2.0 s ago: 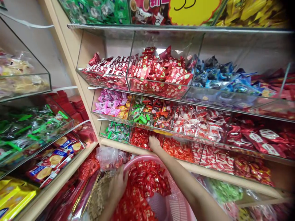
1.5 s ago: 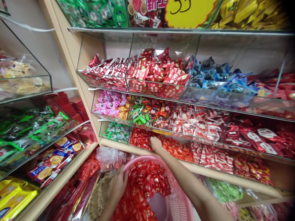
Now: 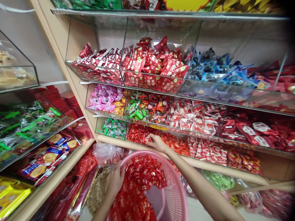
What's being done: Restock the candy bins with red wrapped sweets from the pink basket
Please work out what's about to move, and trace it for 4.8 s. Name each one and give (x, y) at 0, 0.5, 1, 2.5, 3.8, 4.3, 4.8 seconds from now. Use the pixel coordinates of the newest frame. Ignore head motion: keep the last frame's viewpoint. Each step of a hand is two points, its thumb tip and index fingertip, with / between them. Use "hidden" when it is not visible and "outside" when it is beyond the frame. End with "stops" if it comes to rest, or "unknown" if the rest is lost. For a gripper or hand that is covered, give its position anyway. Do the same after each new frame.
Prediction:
handful of red wrapped sweets: hidden hidden (150, 174) (154, 171) (148, 139) hidden hidden
right hand: (147, 143)/(147, 141) (158, 176)/(156, 176) (155, 174)/(148, 173) (157, 174)/(153, 170) (147, 142)/(149, 140) unknown

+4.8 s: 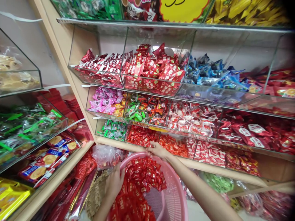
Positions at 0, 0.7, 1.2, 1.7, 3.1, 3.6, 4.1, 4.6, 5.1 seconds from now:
right hand: (146, 148)/(147, 149) (155, 174)/(151, 167) (151, 173)/(149, 171) (151, 172)/(151, 169) (148, 142)/(147, 140) (145, 175)/(143, 174) (141, 176)/(138, 174) (146, 174)/(141, 171) (145, 174)/(141, 176)

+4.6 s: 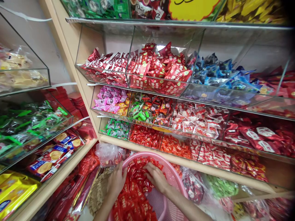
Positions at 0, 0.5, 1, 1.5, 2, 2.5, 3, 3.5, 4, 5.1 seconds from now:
handful of red wrapped sweets: (146, 171) (145, 171) (146, 170) (147, 137) (146, 137) hidden hidden hidden hidden hidden
right hand: (148, 173)/(143, 170) (147, 173)/(143, 175) (145, 173)/(145, 175) (150, 140)/(145, 137) (149, 139)/(144, 138) (149, 139)/(146, 138) (149, 139)/(147, 139) (153, 147)/(152, 145) (166, 177)/(161, 176) (168, 175)/(165, 170)

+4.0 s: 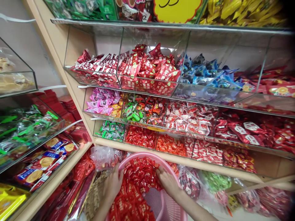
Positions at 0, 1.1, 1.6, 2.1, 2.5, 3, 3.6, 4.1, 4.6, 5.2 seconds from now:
handful of red wrapped sweets: hidden (164, 175) (159, 175) (158, 174) (157, 173) (158, 173) (143, 141) (142, 142) (143, 141) hidden
right hand: (162, 176)/(157, 176) (165, 174)/(161, 170) (164, 178)/(157, 172) (163, 176)/(156, 173) (163, 174)/(157, 174) (161, 175)/(158, 176) (141, 145)/(142, 142) stops

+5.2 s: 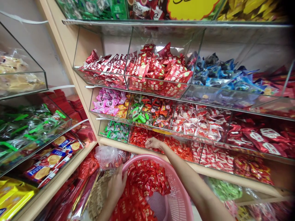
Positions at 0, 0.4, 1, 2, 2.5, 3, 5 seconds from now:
right hand: (144, 147)/(146, 145) (144, 145)/(145, 143) (144, 146)/(146, 146) (152, 150)/(150, 148) unknown

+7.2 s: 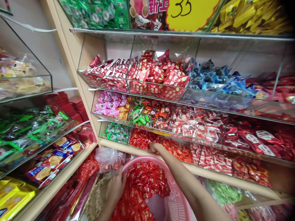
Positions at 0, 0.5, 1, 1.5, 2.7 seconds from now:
right hand: (150, 153)/(150, 151) (145, 149)/(145, 148) (147, 139)/(146, 138) (149, 145)/(147, 144) (149, 148)/(147, 144)

